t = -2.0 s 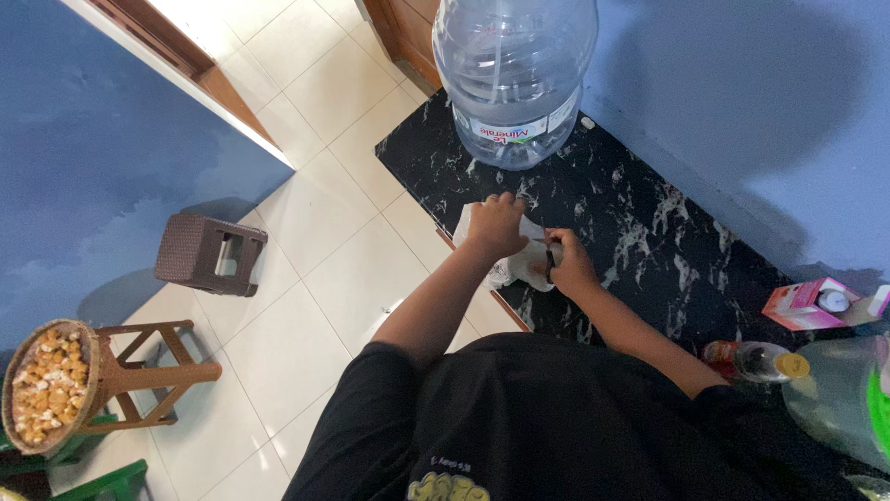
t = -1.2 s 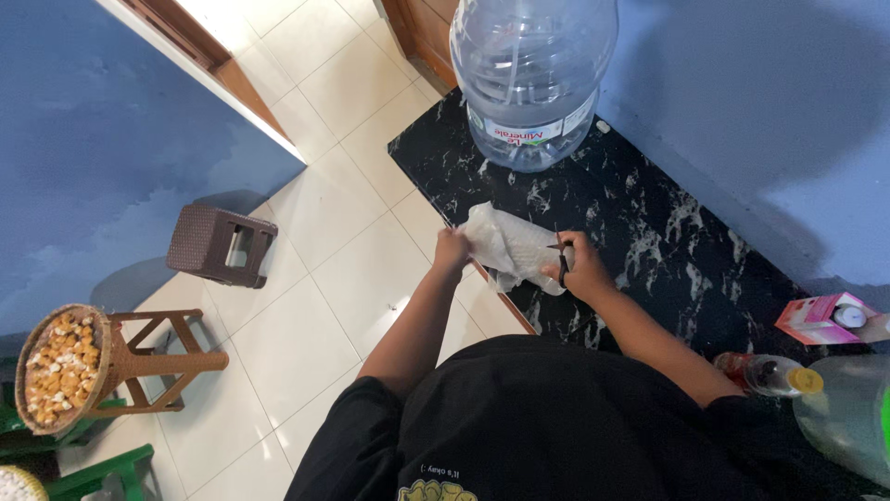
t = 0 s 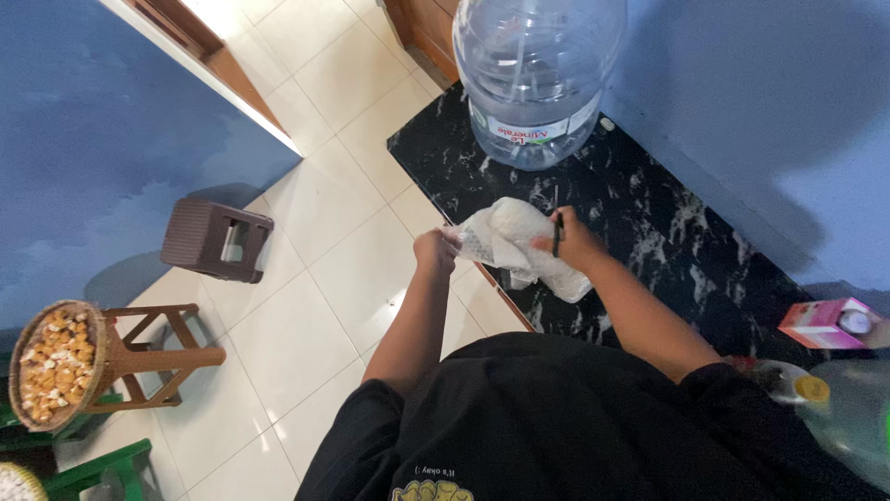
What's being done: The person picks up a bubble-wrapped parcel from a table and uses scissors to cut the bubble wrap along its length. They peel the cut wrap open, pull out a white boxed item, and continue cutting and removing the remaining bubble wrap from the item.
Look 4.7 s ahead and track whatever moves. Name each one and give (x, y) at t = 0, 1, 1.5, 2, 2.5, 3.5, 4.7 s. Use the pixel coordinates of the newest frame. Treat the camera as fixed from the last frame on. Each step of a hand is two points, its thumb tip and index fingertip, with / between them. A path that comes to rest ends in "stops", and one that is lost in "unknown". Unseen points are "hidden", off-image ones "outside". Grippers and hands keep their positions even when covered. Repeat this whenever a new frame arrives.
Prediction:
black-handled scissors: (558, 223) (552, 218) (559, 241) (568, 244) (565, 273) (540, 278) (545, 273)
bubble-wrapped white parcel: (531, 245) (524, 234) (529, 234) (539, 230) (545, 227) (542, 230) (540, 223)
bubble wrap piece with white label: (480, 239) (474, 233) (476, 227) (479, 217) (477, 206) (474, 222) (472, 204)
left hand: (440, 220)/(447, 221) (510, 276)/(496, 247) (498, 264)/(503, 257) (523, 262)/(519, 285) (512, 231)/(516, 229) (514, 250)/(508, 242) (506, 251)/(471, 231)
right hand: (526, 242)/(554, 217) (524, 234)/(559, 206) (534, 257)/(562, 219) (540, 246)/(576, 223) (547, 282)/(553, 292) (530, 271)/(531, 298) (524, 283)/(543, 297)

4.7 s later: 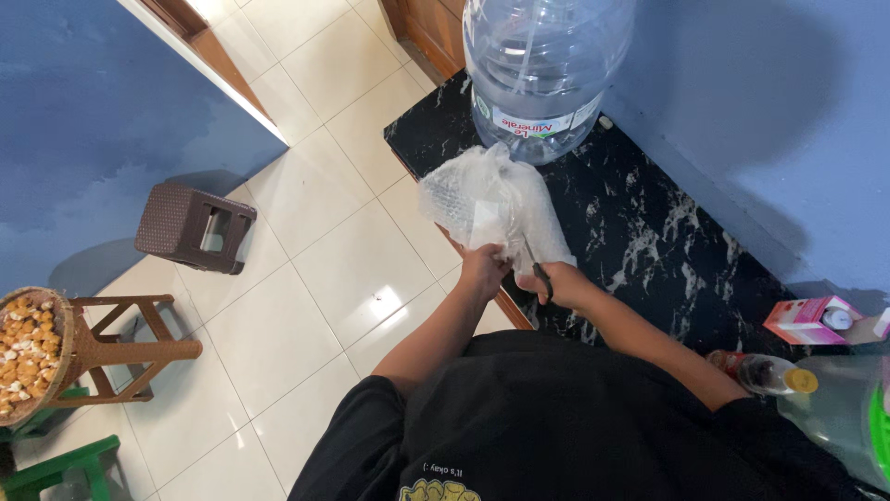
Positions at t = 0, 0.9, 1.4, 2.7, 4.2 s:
black-handled scissors: (537, 269) (524, 260) (530, 252) (530, 232) (528, 239)
left hand: (498, 247)/(463, 226) (507, 227)/(494, 221) (508, 234)/(507, 225) (486, 227)/(493, 223) (492, 228)/(488, 222)
right hand: (516, 278)/(533, 293) (518, 249)/(523, 284) (517, 234)/(522, 264) (511, 231)/(529, 248) (518, 221)/(528, 254)

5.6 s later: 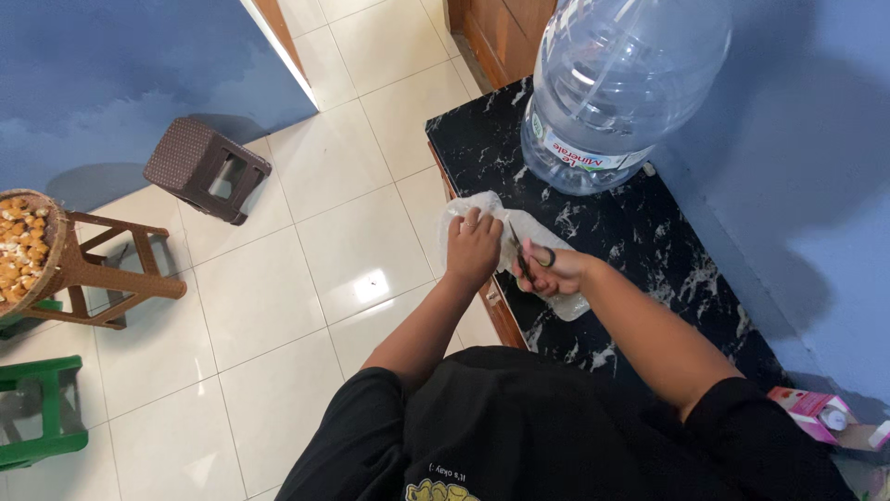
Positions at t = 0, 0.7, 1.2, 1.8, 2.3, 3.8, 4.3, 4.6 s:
black-handled scissors: (521, 253) (519, 251) (508, 244) (507, 242) (520, 240) (557, 256) (604, 287) (594, 277)
bubble wrap piece with white label: (469, 220) (460, 240) (452, 227) (451, 232) (458, 217) (671, 252) stops
left hand: (494, 235)/(495, 228) (473, 254)/(472, 235) (478, 241)/(482, 235) (467, 254)/(475, 248) (427, 192)/(426, 180) (499, 287)/(480, 236) (541, 261)/(570, 243) (547, 262)/(557, 249)
right hand: (523, 235)/(517, 273) (505, 248)/(520, 270) (506, 223)/(502, 264) (494, 227)/(505, 255) (497, 231)/(502, 250) (547, 277)/(561, 239) (576, 283)/(610, 268) (563, 284)/(600, 262)

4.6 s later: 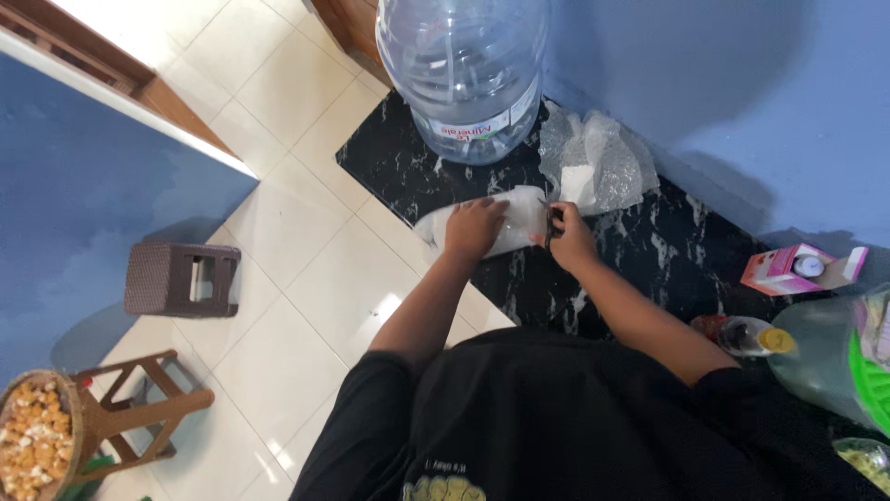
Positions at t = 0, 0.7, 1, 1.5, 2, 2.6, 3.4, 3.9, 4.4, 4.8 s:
black-handled scissors: (549, 217) (540, 262) (529, 250) (536, 254) (545, 256) (546, 254) (551, 252) (557, 249) (617, 261) (628, 231)
clear bubble wrap strip: hidden hidden hidden hidden hidden hidden hidden hidden (593, 222) (621, 195)
left hand: (502, 223)/(507, 207) (513, 216)/(515, 213) (512, 220)/(511, 218) (509, 235)/(512, 231) (511, 229)/(514, 210) (513, 243)/(517, 235) (514, 248)/(516, 241) (517, 250)/(517, 245) (523, 256)/(525, 248) (519, 266)/(532, 221)
right hand: (524, 236)/(549, 201) (530, 259)/(523, 276) (517, 233)/(509, 257) (513, 251)/(518, 267) (528, 260)/(531, 276) (530, 263)/(542, 278) (536, 253)/(536, 268) (544, 250)/(550, 267) (588, 264)/(606, 272) (606, 212)/(634, 203)

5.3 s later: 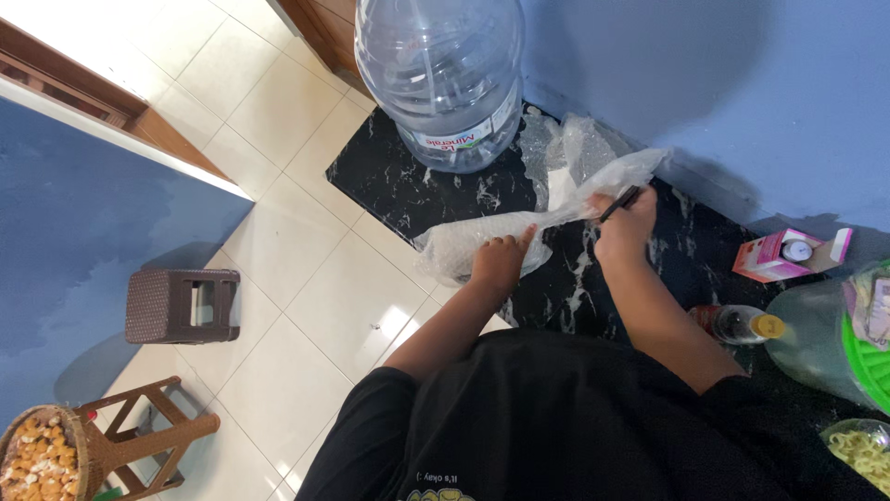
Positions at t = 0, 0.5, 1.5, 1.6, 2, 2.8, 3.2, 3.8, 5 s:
black-handled scissors: (620, 203) (651, 195) (675, 211) (682, 215) (831, 195) (693, 196) (700, 208) (649, 228) (581, 220)
bubble-wrapped white parcel: (484, 245) (486, 238) (491, 228) (492, 228) (495, 224) (486, 224) (485, 222) (482, 222) (490, 223)
clear bubble wrap strip: (616, 178) (644, 168) (653, 188) (668, 189) (829, 137) (631, 175) (614, 190) (642, 216) (642, 216)
left hand: (511, 260)/(532, 223) (519, 254)/(539, 222) (542, 232)/(560, 202) (544, 233)/(561, 202) (548, 229)/(562, 196) (553, 247)/(546, 182) (620, 143)/(631, 129) (517, 245)/(532, 187) (491, 223)/(491, 220)
right hand: (594, 194)/(622, 177) (622, 185)/(662, 165) (638, 209)/(672, 186) (650, 209)/(684, 188) (800, 146)/(870, 124) (669, 227)/(720, 191) (672, 247)/(709, 197) (613, 248)/(646, 225) (566, 249)/(591, 227)

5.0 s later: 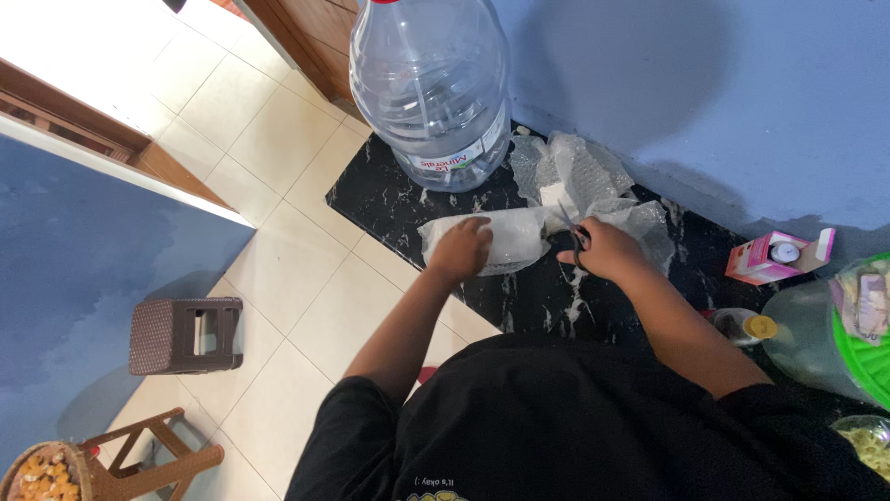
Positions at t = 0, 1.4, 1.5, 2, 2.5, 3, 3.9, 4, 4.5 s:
black-handled scissors: (574, 232) (547, 252) (543, 246) (557, 251) (554, 253) (554, 273) (544, 265) (548, 258) (551, 267)
bubble-wrapped white parcel: (485, 239) (489, 260) (487, 254) (485, 244) (482, 242) stops
left hand: (487, 240)/(487, 237) (489, 295)/(494, 286) (490, 287)/(495, 276) (485, 282)/(489, 270) (502, 266)/(505, 229) (501, 264)/(499, 243) (494, 280)/(502, 260) (495, 287)/(504, 272) (492, 290)/(506, 277)
right hand: (561, 261)/(584, 239) (519, 254)/(539, 245) (514, 245)/(534, 232) (530, 249)/(543, 243) (533, 262)/(536, 252) (544, 271)/(547, 295) (542, 247)/(534, 280) (541, 239)/(533, 272) (535, 255)/(544, 274)

